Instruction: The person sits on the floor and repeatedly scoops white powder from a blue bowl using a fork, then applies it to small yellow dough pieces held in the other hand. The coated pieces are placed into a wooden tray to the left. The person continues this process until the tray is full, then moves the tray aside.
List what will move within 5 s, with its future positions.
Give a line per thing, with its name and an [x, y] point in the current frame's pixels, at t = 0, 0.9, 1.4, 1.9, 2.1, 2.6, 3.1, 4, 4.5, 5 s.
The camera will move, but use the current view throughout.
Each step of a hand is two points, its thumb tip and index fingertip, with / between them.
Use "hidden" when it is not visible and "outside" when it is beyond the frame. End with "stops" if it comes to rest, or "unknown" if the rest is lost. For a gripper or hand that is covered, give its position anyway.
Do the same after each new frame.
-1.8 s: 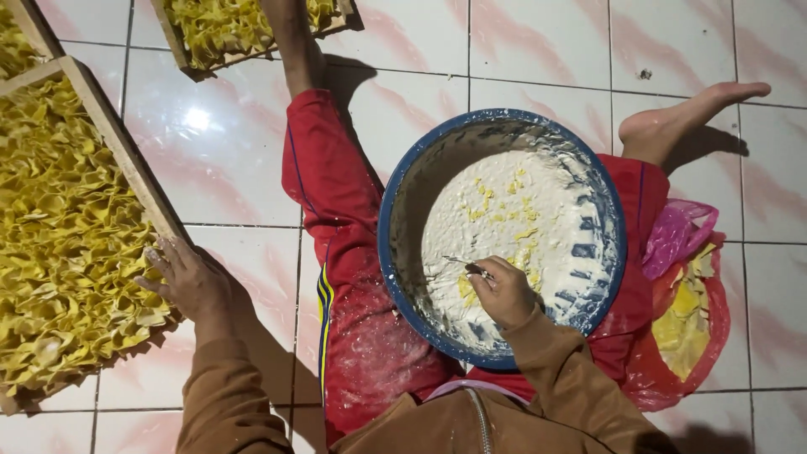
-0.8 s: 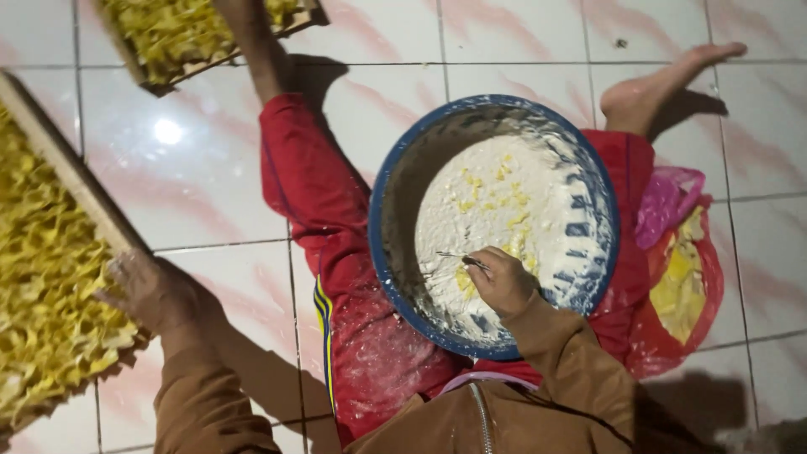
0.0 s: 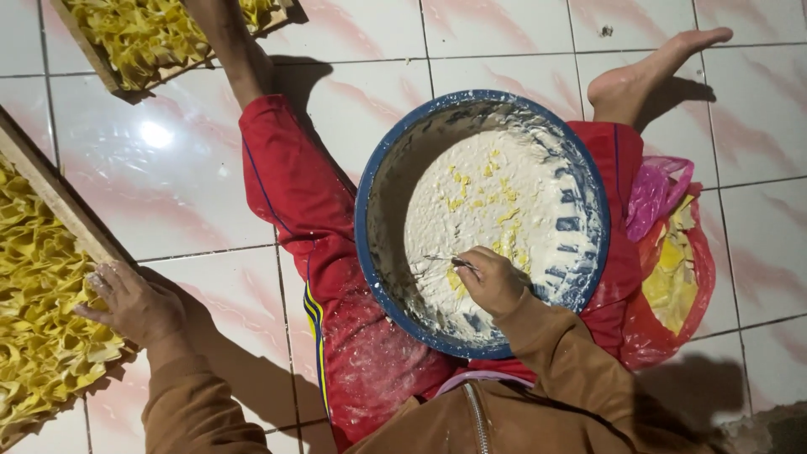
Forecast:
blue bowl of white powder: [482, 223] [482, 223] [482, 223] [483, 231] [484, 229] [481, 206] [473, 171] [467, 135] [471, 135] [476, 138]
metal fork: [453, 261] [454, 260] [461, 259] [489, 280] [487, 270] [480, 247] [480, 210] [472, 173] stops
wooden tray of yellow dough pieces: [32, 296] [7, 266] outside stops
left hand: [144, 295]/[112, 261] [145, 305]/[107, 263] [286, 271]/[287, 271] [392, 260]/[375, 232] [390, 265]/[372, 231] [382, 237]/[363, 198] [363, 196]/[355, 164] [460, 317]/[461, 308] [470, 306]/[464, 305] [454, 7]/outside
right hand: [460, 268]/[457, 256] [460, 267]/[456, 258] [461, 265]/[457, 257] [502, 299]/[496, 284] [512, 299]/[508, 285] [504, 277]/[501, 266] [505, 241]/[498, 232] [495, 207]/[493, 198] [495, 207]/[493, 200] [498, 204]/[496, 204]

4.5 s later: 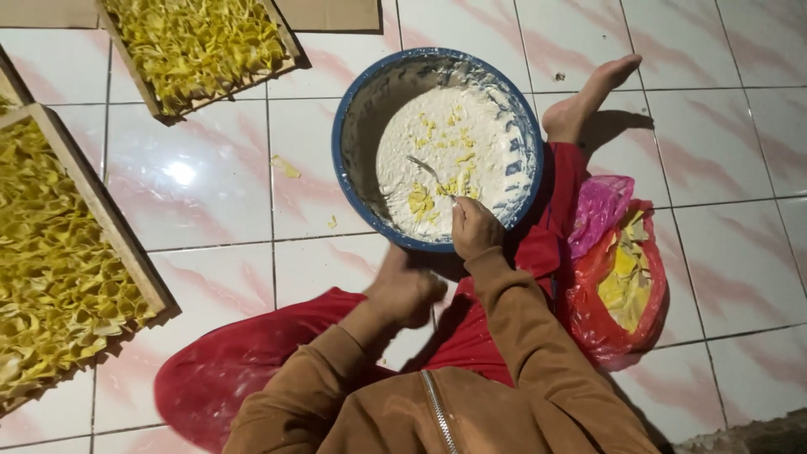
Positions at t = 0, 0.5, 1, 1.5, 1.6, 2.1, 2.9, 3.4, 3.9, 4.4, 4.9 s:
blue bowl of white powder: [438, 149] [443, 152] [435, 150] [424, 166] stops
metal fork: [436, 179] [442, 179] [436, 174] [426, 194] [421, 189] [300, 221] [244, 257] [303, 230] [373, 209] [390, 208] [387, 205]
empty wooden tray: hidden hidden hidden hidden hidden hidden hidden outside [173, 73] [190, 140] [164, 153]
left hand: [437, 294]/[432, 293] [395, 40]/outside [356, 168]/[326, 143] [346, 208]/[335, 198] [346, 212]/[332, 202] [323, 224]/[335, 213] [267, 247]/[260, 236] [277, 243]/[285, 225] [219, 144]/[198, 155] [207, 257]/[169, 261] [159, 257]/[147, 268]
right hand: [457, 206]/[456, 201] [460, 205]/[460, 206] [444, 206]/[444, 205] [423, 213]/[425, 208] [422, 215]/[423, 207] [336, 237]/[327, 227] [325, 172]/[323, 169] [335, 263]/[312, 255] [387, 248]/[371, 244] [399, 244]/[387, 240] [397, 242]/[385, 240]

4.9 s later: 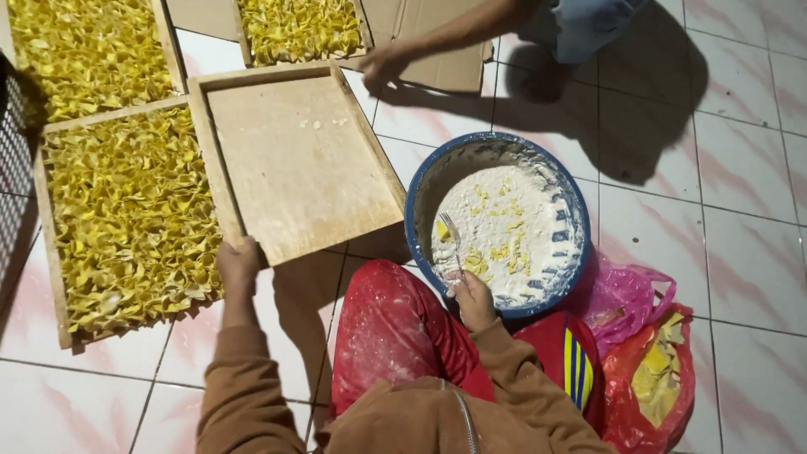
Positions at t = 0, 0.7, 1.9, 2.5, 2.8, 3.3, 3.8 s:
metal fork: [456, 250] [369, 266] [427, 267] [393, 227] [367, 243] [449, 273] [462, 284]
empty wooden tray: [298, 164] [203, 261] [297, 410] [318, 361] [301, 350] [274, 311] [277, 292]
left hand: [253, 242]/[238, 248] [294, 358]/[295, 370] outside outside outside [250, 422]/[234, 445] [254, 409]/[222, 423]
right hand: [458, 283]/[447, 279] [343, 305]/[365, 312] [417, 295]/[427, 302] [393, 283]/[402, 287] [362, 274]/[372, 254] [451, 288]/[458, 298] [469, 296]/[475, 306]

